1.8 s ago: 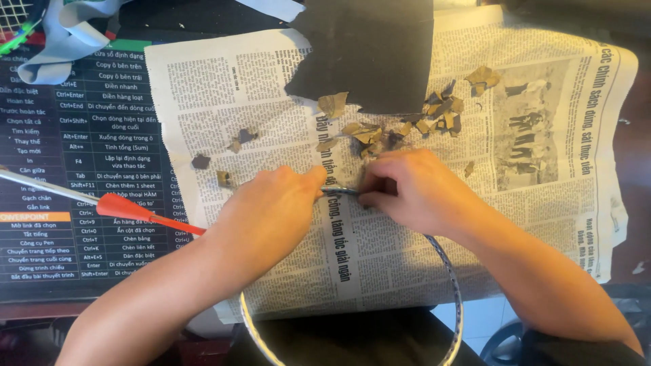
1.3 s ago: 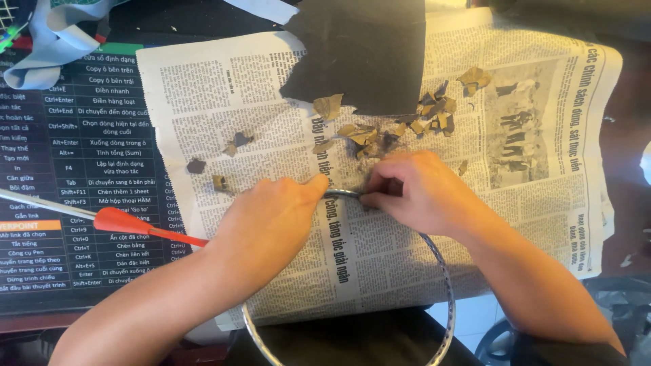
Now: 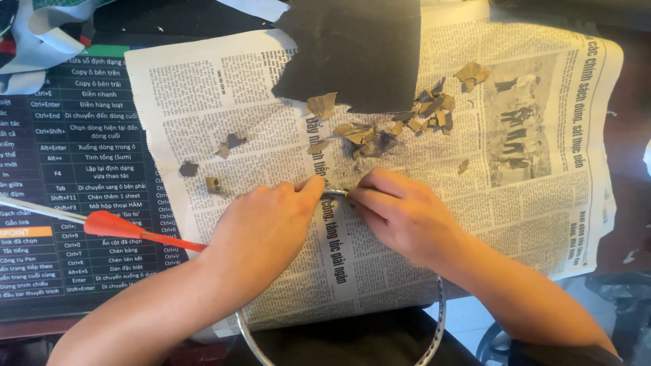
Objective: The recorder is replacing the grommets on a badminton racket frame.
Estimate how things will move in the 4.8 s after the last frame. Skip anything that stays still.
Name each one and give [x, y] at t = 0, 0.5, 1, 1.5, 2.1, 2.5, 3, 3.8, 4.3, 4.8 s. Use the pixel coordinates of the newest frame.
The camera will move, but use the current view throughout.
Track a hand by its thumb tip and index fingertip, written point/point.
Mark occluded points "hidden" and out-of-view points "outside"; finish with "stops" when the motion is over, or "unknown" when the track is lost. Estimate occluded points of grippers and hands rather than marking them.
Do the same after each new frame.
small folded sandpaper piece: [352, 194] [351, 196] [364, 201] [366, 202] [367, 203] [374, 203] [353, 197] [390, 205] [374, 200] [362, 197]
left hand: [294, 210]/[299, 197] [293, 211]/[300, 195] [294, 209]/[298, 196] [297, 206]/[302, 194] [298, 207]/[301, 198] [300, 208]/[303, 201] [300, 208]/[304, 197] [301, 207]/[307, 189] [320, 198]/[307, 189] [304, 205]/[305, 188]
right hand: [357, 213]/[350, 196] [361, 220]/[352, 199] [371, 223]/[365, 208] [370, 219]/[368, 212] [366, 204]/[366, 194] [371, 205]/[371, 198] [352, 197]/[355, 189] [415, 197]/[392, 186] [386, 203]/[375, 190] [370, 200]/[371, 187]

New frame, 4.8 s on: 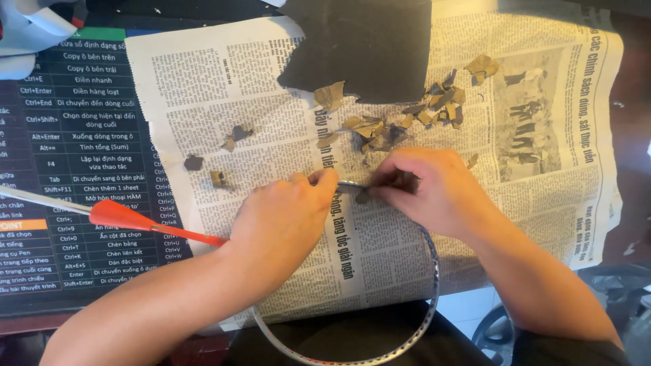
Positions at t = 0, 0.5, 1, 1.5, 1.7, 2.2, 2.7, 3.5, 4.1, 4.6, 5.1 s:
small folded sandpaper piece: [368, 192] [363, 191] [356, 189] [374, 194] [360, 189] [363, 191] [373, 195] [367, 193] [355, 189] [363, 191] [371, 193]
right hand: [377, 195]/[378, 183] [372, 193]/[376, 182] [367, 191]/[373, 181] [384, 199]/[389, 191] [368, 189]/[374, 179] [371, 193]/[377, 185] [384, 198]/[388, 190] [378, 196]/[382, 186] [365, 188]/[368, 177] [373, 194]/[382, 186] [381, 197]/[389, 189]

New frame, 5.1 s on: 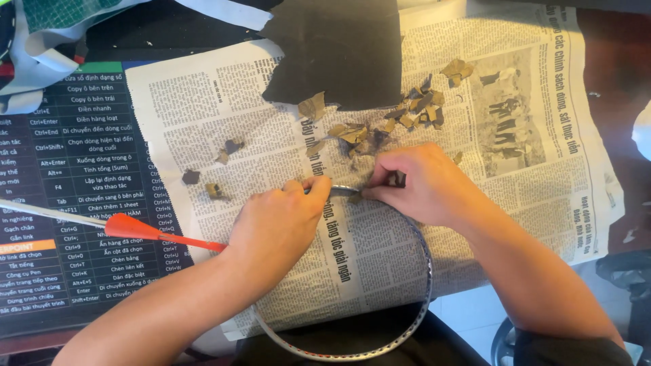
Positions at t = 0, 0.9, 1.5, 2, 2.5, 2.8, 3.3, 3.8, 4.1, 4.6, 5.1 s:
small folded sandpaper piece: [359, 194] [348, 191] [360, 193] [352, 191] [349, 190] [347, 189] [356, 194] [359, 194] [361, 193] [386, 168] [398, 159]
left hand: [306, 204]/[305, 191] [305, 203]/[304, 189] [303, 203]/[304, 189] [305, 203]/[304, 190] [304, 201]/[305, 188] [307, 202]/[306, 189] [305, 204]/[307, 189] [304, 203]/[306, 188] [305, 204]/[305, 190] [320, 200]/[309, 196] [344, 206]/[324, 199]
right hand: [369, 197]/[376, 189] [355, 191]/[367, 185] [370, 197]/[378, 190] [360, 192]/[366, 186] [357, 191]/[362, 183] [352, 191]/[360, 183] [367, 196]/[371, 188] [368, 196]/[372, 189] [371, 196]/[378, 190] [394, 174]/[388, 163] [413, 164]/[405, 155]

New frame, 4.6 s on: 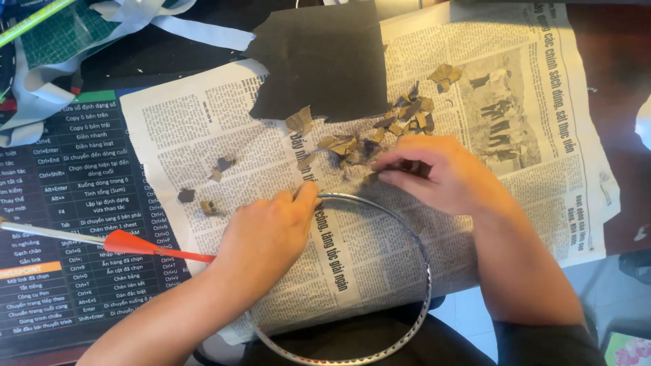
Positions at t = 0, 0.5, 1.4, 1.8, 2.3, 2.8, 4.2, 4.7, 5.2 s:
unstrung badminton racket with orange shaft: [328, 196] [328, 200] [321, 195] [298, 201] [294, 190] [287, 196] [295, 190] [296, 185] [300, 184]
small folded sandpaper piece: [376, 174] [388, 165] [366, 186] [352, 186] [359, 191] [353, 192] [347, 192] [342, 187] [341, 183]
left hand: [312, 207]/[301, 203] [331, 212]/[312, 207] [318, 214]/[315, 189] [293, 225]/[273, 216] [291, 202]/[283, 199] [324, 198]/[311, 184] [320, 196]/[301, 190] [317, 194]/[301, 190] [313, 192]/[305, 188]
right hand: [385, 179]/[378, 168] [403, 169]/[394, 160] [382, 211]/[374, 189] [365, 204]/[361, 191] [365, 209]/[366, 200] [356, 206]/[350, 195] [355, 213]/[351, 205] [345, 202]/[345, 200] [345, 199]/[347, 198]

